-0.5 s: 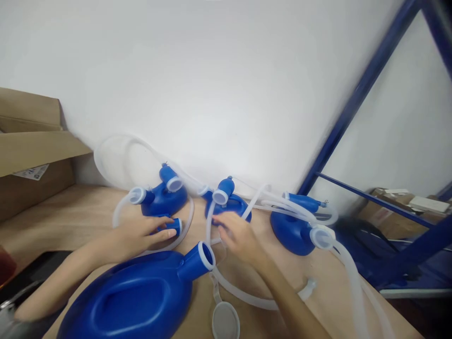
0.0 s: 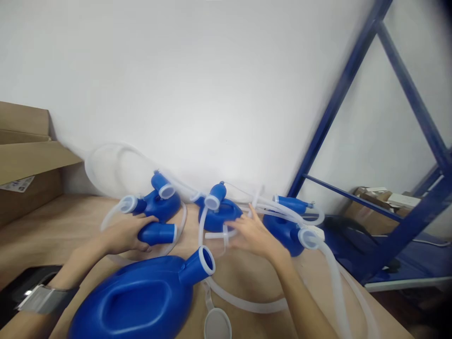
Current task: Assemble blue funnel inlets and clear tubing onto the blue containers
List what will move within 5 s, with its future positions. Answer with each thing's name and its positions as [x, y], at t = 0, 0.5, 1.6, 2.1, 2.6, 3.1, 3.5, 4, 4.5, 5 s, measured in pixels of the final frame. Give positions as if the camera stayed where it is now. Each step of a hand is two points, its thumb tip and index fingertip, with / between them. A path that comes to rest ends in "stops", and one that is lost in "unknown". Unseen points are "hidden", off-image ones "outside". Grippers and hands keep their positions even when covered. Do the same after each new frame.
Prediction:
blue container: [134, 301] [134, 301] [128, 313] [143, 314] [127, 319] [125, 322] [131, 312] [128, 321] [127, 323] [126, 324]
white plastic ring: [207, 260] [207, 260] [197, 261] hidden hidden hidden hidden hidden hidden hidden
white plastic ring: [175, 234] [187, 231] hidden [177, 233] stops
clear corrugated tube with cap: [246, 305] [237, 307] [233, 321] [237, 320] [212, 307] [222, 230] [228, 228] [224, 229] [226, 229] [226, 224]
left hand: [149, 245]/[157, 221] [159, 244]/[169, 215] [191, 270]/[198, 241] [199, 283]/[217, 267] [193, 275]/[187, 290] [187, 281]/[178, 295] [181, 281]/[173, 295] [188, 277]/[190, 277] [183, 272]/[189, 280] [177, 269]/[183, 272]
right hand: [227, 245]/[223, 225] [227, 247]/[222, 224] [208, 238]/[204, 244] [213, 253]/[199, 227] [218, 272]/[218, 254] [193, 287]/[207, 242] [196, 276]/[203, 243] [189, 281]/[198, 245] [187, 285]/[197, 246] [192, 274]/[194, 252]

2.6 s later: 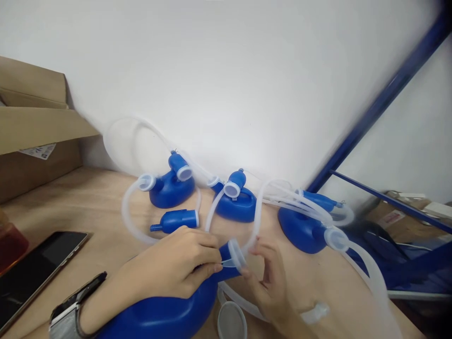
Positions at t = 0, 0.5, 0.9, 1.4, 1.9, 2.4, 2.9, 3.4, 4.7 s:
blue funnel inlet with handle: [177, 220] [177, 220] [177, 220] [177, 220] [177, 220] [177, 220] [177, 220] [177, 220] [230, 253]
blue container: [159, 306] [156, 308] [160, 297] [158, 307] [155, 308] [153, 307] [153, 307] [153, 306] [183, 308]
white plastic ring: [197, 218] [197, 218] [197, 218] [197, 218] [197, 218] [197, 218] [197, 218] hidden [278, 251]
clear corrugated tube with cap: [247, 306] [253, 223] [259, 221] [254, 222] [254, 222] [252, 216] [253, 216] [255, 217] outside
translucent lid with strap: [232, 322] [232, 322] [232, 322] [232, 322] [232, 322] [232, 322] [232, 322] [228, 333] [288, 255]
left hand: [220, 265]/[213, 279] [212, 269]/[205, 283] [207, 269]/[200, 283] [214, 266]/[216, 266] [208, 259]/[214, 268] [199, 255]/[207, 259] [202, 259]/[213, 261] [204, 247]/[205, 248] [193, 258]/[237, 244]
right hand: [244, 264]/[245, 247] [215, 275]/[232, 232] [219, 264]/[229, 233] [212, 268]/[224, 234] [209, 272]/[223, 235] [215, 261]/[219, 241] [216, 263]/[222, 250] [238, 324]/[245, 271] [278, 204]/[263, 220]

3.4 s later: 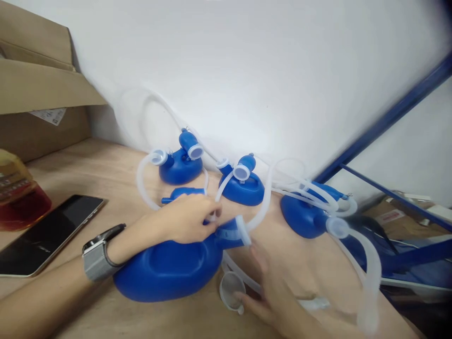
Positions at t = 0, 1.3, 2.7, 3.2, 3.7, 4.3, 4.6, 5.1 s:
blue funnel inlet with handle: [186, 194] [253, 222] [216, 183] [222, 202] [222, 200] [221, 197] [231, 200] [209, 170]
blue container: [169, 264] [207, 264] stops
clear corrugated tube with cap: [267, 198] [276, 292] stops
translucent lid with strap: [232, 291] [307, 230] [248, 166] [261, 178] [259, 156] [257, 158] [263, 165] [233, 141]
left hand: [215, 221]/[215, 221] [214, 224]/[263, 213] [231, 177]/[215, 173] [225, 175]/[218, 212] unknown
right hand: [241, 285]/[253, 244] [301, 184]/[281, 198] [258, 236]/[274, 174] [278, 206]/[265, 171] [283, 202]/[281, 168] [279, 214]/[280, 197] [268, 216]/[259, 200] [285, 283]/[280, 265]

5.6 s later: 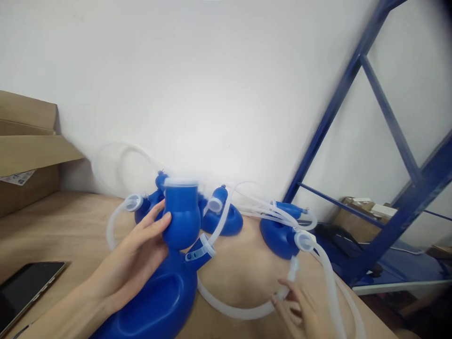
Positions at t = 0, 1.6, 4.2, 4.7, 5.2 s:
blue funnel inlet with handle: [182, 216] [177, 223] [174, 235] [180, 241] [185, 246]
clear corrugated tube with cap: [237, 313] [242, 235] [252, 246] [250, 244] [231, 245]
translucent lid with strap: [182, 183] [134, 221] [132, 237] [135, 248] [139, 257]
left hand: [176, 208]/[179, 194] [173, 239]/[151, 199] [169, 248]/[163, 211] unknown
right hand: [278, 291]/[275, 282] [250, 233]/[242, 228] [245, 237]/[227, 233] [247, 230]/[233, 244] [228, 238]/[214, 239]

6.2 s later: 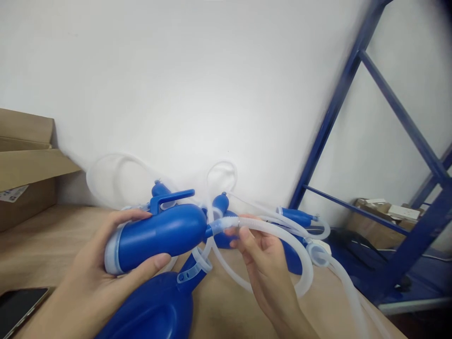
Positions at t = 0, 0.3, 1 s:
clear corrugated tube with cap: [305, 268] [308, 273] [307, 293]
left hand: [169, 241]/[142, 218] [171, 243]/[148, 223] [174, 243]/[152, 221]
right hand: [237, 223]/[236, 218] [231, 227]/[226, 222] [229, 236]/[215, 224]

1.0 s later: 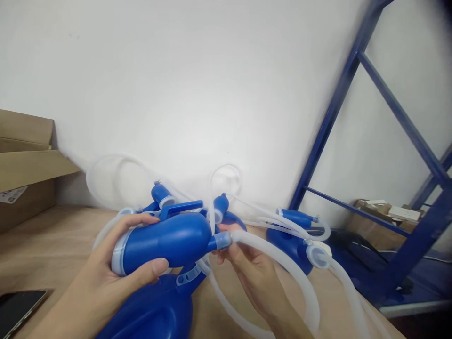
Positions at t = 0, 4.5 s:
blue funnel inlet with handle: [165, 243] [129, 293]
blue container: [152, 315] outside
clear corrugated tube with cap: [308, 297] [287, 270]
translucent lid with strap: [119, 253] [80, 301]
right hand: [229, 238]/[215, 226] [159, 314]/[163, 269]

